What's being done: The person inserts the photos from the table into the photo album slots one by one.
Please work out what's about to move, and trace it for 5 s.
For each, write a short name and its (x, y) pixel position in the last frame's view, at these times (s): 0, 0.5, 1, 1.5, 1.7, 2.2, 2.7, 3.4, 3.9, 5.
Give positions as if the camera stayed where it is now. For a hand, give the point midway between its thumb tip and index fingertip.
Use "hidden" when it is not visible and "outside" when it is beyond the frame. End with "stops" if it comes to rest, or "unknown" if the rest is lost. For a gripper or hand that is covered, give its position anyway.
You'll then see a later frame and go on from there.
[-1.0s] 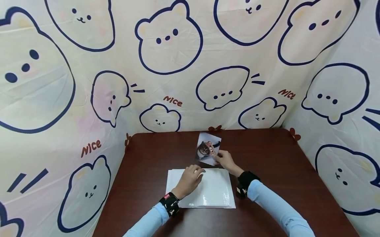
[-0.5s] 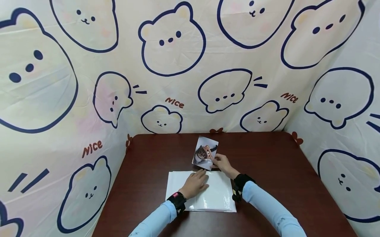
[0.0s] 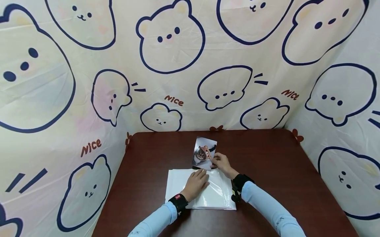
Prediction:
cat photo: (204, 153) (209, 155) (211, 155) (211, 155) (211, 155) (210, 157) (211, 157) (209, 162) (208, 166) (208, 180)
left hand: (215, 179) (215, 180) (215, 179) (216, 178) (215, 178) (216, 178) (214, 178) (217, 186) (218, 204) (217, 203)
right hand: (218, 159) (222, 162) (224, 163) (224, 163) (225, 163) (225, 163) (227, 164) (222, 158) (220, 154) (215, 168)

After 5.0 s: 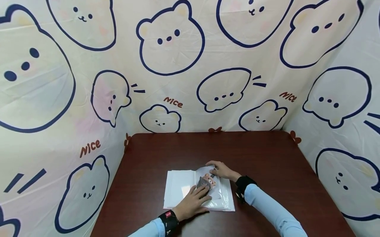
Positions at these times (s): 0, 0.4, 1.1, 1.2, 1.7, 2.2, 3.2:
white photo album: (198, 190) (198, 190) (198, 190) (198, 190) (198, 190) (198, 189) (212, 189)
left hand: (216, 204) (216, 204) (196, 191) (190, 189) (176, 181) (180, 174) (217, 194)
right hand: (214, 169) (215, 170) (220, 176) (221, 176) (222, 176) (222, 176) (226, 172)

